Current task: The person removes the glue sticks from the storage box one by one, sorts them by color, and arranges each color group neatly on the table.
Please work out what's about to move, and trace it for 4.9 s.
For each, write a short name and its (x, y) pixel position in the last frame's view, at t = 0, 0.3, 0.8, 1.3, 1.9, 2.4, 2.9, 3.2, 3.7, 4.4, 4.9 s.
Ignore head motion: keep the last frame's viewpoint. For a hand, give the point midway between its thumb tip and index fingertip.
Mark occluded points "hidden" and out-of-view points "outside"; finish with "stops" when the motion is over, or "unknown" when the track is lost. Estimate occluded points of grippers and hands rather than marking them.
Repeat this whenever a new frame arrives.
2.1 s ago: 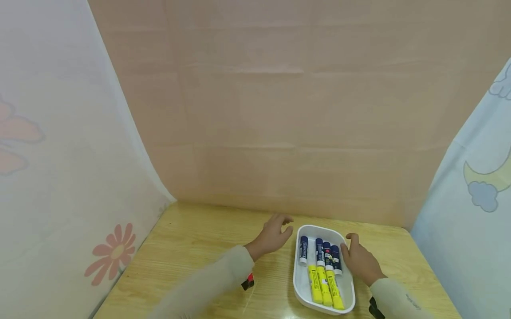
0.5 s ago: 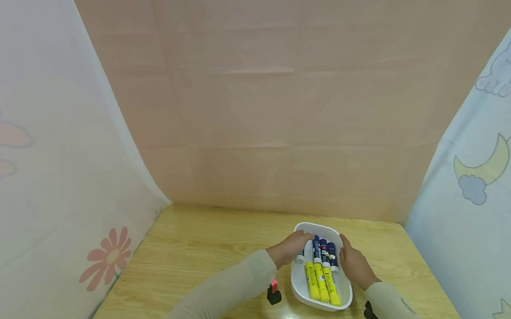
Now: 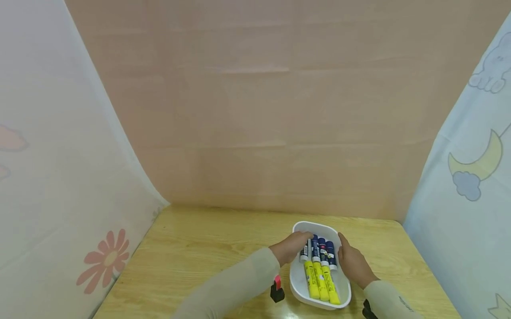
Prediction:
blue glue stick with white base: (315, 248) (315, 248) (315, 248) (315, 248) (315, 248) (314, 249) (313, 248) (312, 248) (312, 248) (318, 243) (306, 224)
blue glue stick with white base: (306, 249) (311, 250) (316, 249) (315, 247) (320, 243) (310, 232) stops
left hand: (317, 239) (318, 239) (317, 233) (318, 233) (314, 241) (310, 244) (314, 246) (314, 246) (313, 245) (323, 240) (311, 222)

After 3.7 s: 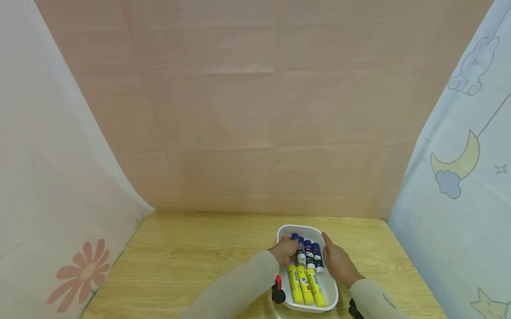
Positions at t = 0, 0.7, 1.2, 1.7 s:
blue glue stick with white base: (301, 250) (306, 245) (295, 227) (270, 220)
left hand: (302, 247) (312, 242) (299, 224) (275, 217)

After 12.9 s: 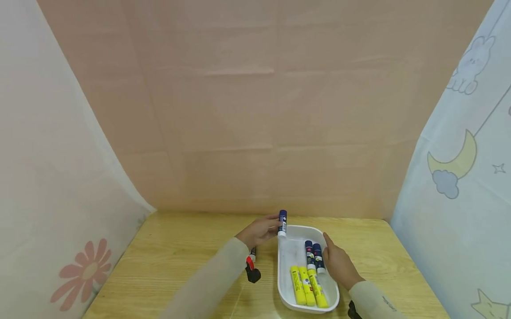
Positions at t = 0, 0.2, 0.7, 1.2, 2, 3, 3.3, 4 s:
blue glue stick with white base: (283, 223) (268, 223) (245, 232) (238, 243) (240, 247) (242, 246) (244, 247) (247, 246)
left hand: (284, 222) (271, 220) (247, 230) (241, 240) (243, 243) (242, 242) (244, 242) (248, 244)

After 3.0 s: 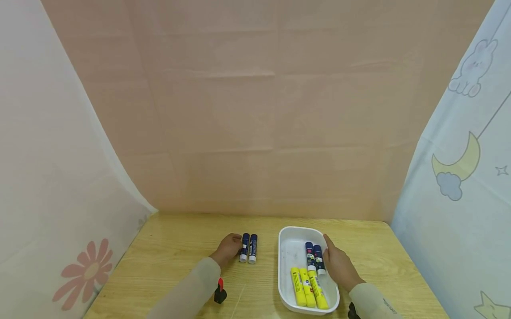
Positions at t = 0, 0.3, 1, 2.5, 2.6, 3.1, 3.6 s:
left hand: (244, 243) (246, 244) (250, 245) (300, 238) (303, 240) (308, 246) (312, 248)

